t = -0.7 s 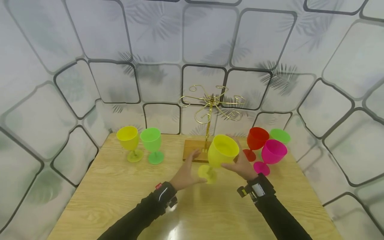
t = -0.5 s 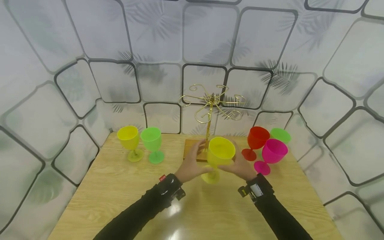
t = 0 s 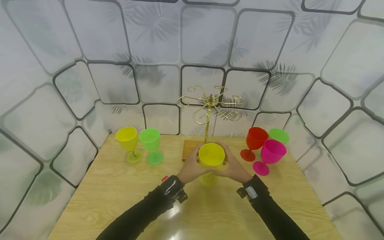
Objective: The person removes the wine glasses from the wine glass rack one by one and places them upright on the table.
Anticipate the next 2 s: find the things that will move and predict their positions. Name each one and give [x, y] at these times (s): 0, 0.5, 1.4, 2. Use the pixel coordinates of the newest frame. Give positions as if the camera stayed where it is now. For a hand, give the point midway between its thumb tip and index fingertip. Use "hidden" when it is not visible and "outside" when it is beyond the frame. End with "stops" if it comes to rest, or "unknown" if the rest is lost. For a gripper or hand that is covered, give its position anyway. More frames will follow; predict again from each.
yellow plastic wine glass: [211, 161] [164, 155] [133, 154] [134, 155]
left hand: [211, 156] [163, 150] [130, 149] [132, 150]
right hand: [213, 156] [224, 158] stops

